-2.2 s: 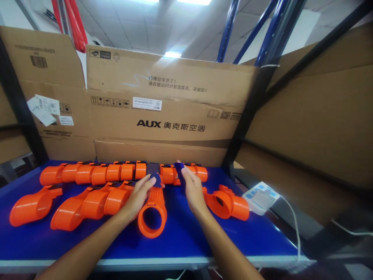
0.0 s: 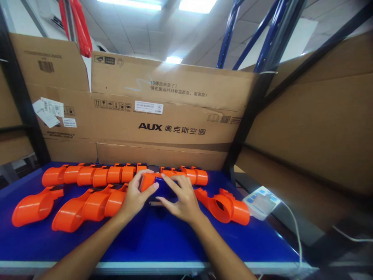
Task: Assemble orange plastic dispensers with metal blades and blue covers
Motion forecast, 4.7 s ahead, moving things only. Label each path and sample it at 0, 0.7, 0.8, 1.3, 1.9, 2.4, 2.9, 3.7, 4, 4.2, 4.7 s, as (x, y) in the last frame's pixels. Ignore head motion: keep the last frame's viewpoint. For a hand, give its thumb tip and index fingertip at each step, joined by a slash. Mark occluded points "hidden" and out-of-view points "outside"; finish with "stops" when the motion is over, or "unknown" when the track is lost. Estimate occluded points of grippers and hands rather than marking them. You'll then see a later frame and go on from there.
orange plastic dispenser: (149, 183) (163, 197) (161, 187) (182, 173) (221, 168) (215, 176) (214, 183) stops
orange plastic dispenser: (219, 208) (219, 208) (219, 208) (219, 208) (219, 208) (219, 208) (219, 208) (206, 203) (169, 193) (152, 193) hidden
left hand: (156, 183)/(152, 172) (148, 174)/(149, 172) (145, 171)/(146, 173) (143, 172)/(149, 169) (150, 176)/(155, 174) (152, 178)/(156, 182) (153, 179)/(155, 183) (162, 185)/(162, 190) (159, 181)/(162, 182) (154, 176)/(154, 175) unknown
right hand: (160, 196)/(163, 173) (175, 185)/(166, 172) (166, 204)/(166, 173) (187, 175)/(192, 162) (219, 164)/(231, 163) (212, 169)/(221, 172) (210, 191)/(213, 189) (210, 193)/(207, 191) (174, 185)/(174, 185) (151, 186)/(154, 186) (167, 197)/(162, 199)

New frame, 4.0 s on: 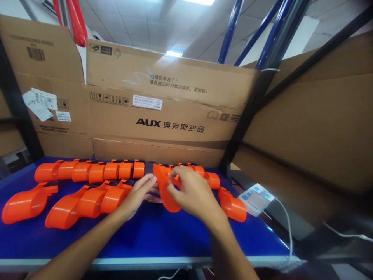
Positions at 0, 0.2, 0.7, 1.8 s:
orange plastic dispenser: (168, 192) (150, 191) hidden (139, 191)
left hand: (157, 178)/(160, 179) (151, 173)/(152, 172) unknown
right hand: (172, 182)/(172, 182) (148, 183)/(152, 183) (164, 193)/(160, 195) (170, 188)/(170, 187)

